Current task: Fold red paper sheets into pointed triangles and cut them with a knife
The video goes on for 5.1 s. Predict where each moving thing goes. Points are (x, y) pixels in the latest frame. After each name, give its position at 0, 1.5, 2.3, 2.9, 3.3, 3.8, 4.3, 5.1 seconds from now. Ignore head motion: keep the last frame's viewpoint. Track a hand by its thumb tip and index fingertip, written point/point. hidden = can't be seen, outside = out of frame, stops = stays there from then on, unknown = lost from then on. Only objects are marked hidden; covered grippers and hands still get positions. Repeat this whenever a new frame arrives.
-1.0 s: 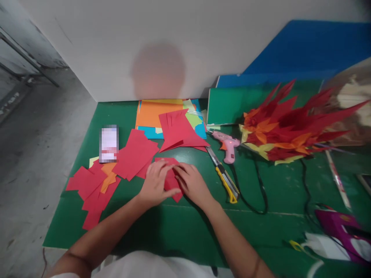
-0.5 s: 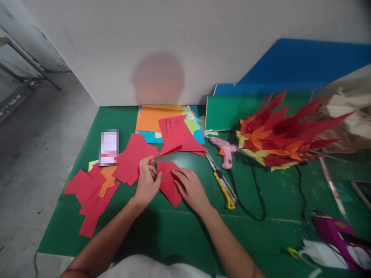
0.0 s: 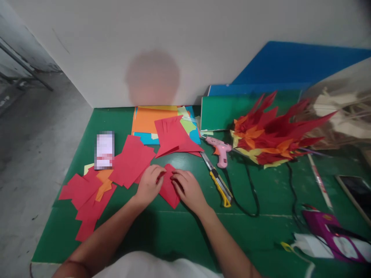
left hand: (162, 174)/(166, 174) (166, 189)/(171, 182) (165, 191)/(172, 184) (166, 193)/(171, 185) (166, 194)/(171, 185) (166, 197)/(172, 185) (166, 199)/(170, 187) (167, 201)/(171, 189)
right hand: (175, 181)/(170, 180) (178, 185)/(170, 182) (178, 184)/(170, 182) (176, 179)/(166, 168) (174, 179)/(166, 166) (174, 178)/(166, 166) (172, 184)/(158, 181) (164, 185)/(153, 185)

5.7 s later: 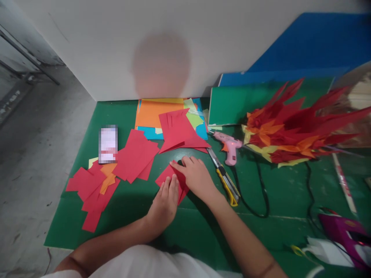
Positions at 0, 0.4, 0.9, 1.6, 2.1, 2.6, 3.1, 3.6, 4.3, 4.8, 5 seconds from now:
left hand: (172, 196)/(177, 182) (170, 195)/(177, 181) (172, 189)/(176, 177) (174, 188)/(176, 175) (174, 187)/(178, 172) (182, 188)/(179, 173) (183, 188)/(179, 175) (182, 188)/(180, 165) (181, 188)/(182, 167) (186, 192)/(181, 167) (186, 190)/(181, 167)
right hand: (183, 169)/(171, 163) (187, 168)/(175, 158) (184, 174)/(175, 167) (180, 180)/(179, 162) (191, 168)/(186, 162) (192, 168)/(184, 166) (193, 169)/(184, 167) (192, 169)/(184, 168) (192, 169)/(184, 168) (195, 170)/(184, 168) (197, 170)/(185, 167)

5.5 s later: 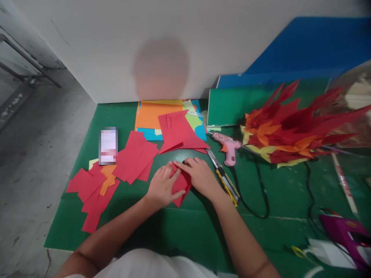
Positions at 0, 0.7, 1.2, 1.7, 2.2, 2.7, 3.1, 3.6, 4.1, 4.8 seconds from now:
folded red paper: (179, 182) (179, 182) (180, 183) (179, 182) (178, 183) (177, 184) (173, 182) stops
left hand: (185, 190)/(180, 170) (184, 190)/(180, 168) (185, 190)/(181, 167) (185, 190)/(179, 168) (184, 190)/(179, 167) (178, 183)/(175, 167) (159, 167)/(158, 160) (157, 165)/(154, 159) (158, 167)/(159, 165) (160, 170)/(162, 172)
right hand: (188, 169)/(175, 162) (196, 170)/(179, 163) (207, 175)/(190, 168) (186, 169)/(183, 163) (184, 175)/(179, 172) (183, 169)/(172, 163) (180, 168)/(173, 163) (180, 169)/(171, 162) stops

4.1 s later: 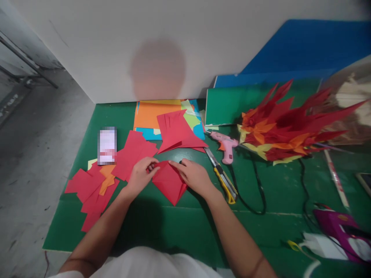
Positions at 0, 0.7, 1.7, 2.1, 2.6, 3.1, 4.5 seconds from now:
left hand: (157, 166)/(158, 164) (159, 169)/(162, 171) stops

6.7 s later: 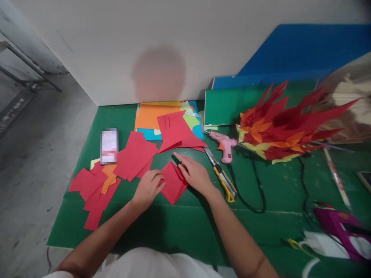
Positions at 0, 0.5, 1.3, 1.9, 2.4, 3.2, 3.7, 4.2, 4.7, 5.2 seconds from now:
folded red paper: (173, 182) (172, 182) (173, 183) (174, 182) (177, 180) (175, 174) (175, 177) (180, 174) (177, 178) (174, 175)
left hand: (164, 180)/(164, 179) (168, 185)/(159, 184) (171, 193)/(161, 183) (170, 193)/(167, 184) (169, 180)/(170, 184) (169, 171)/(168, 168) (163, 172)/(161, 170) (168, 183)/(170, 168) (158, 172)/(165, 177) (159, 175)/(165, 180)
right hand: (181, 164)/(173, 155) (183, 185)/(180, 174) (181, 188)/(184, 190) (177, 187)/(177, 165) (180, 182)/(185, 178) (188, 174)/(182, 174) (193, 174)/(187, 171) (199, 171)/(189, 169) (196, 175)/(185, 173) (194, 176)/(183, 177)

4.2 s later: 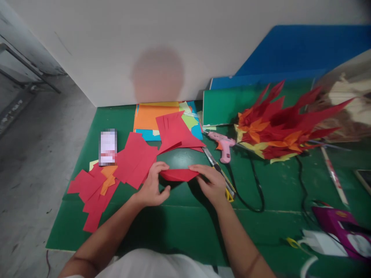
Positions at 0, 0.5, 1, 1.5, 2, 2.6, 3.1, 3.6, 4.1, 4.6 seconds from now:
left hand: (168, 183)/(169, 169) (157, 173)/(165, 178) (159, 176)/(164, 181) (165, 177)/(170, 172) (169, 188)/(170, 176) (165, 184)/(170, 176) (159, 175)/(170, 174) (167, 190)/(172, 175) (168, 194)/(169, 176) (170, 193)/(170, 174)
right hand: (198, 172)/(188, 169) (195, 175)/(184, 174) (193, 176)/(182, 177) (182, 172)/(175, 172) (187, 176)/(181, 178) (174, 191)/(176, 175) (183, 181)/(179, 173) (187, 181)/(178, 172) (181, 188)/(176, 174) (179, 181)/(177, 172)

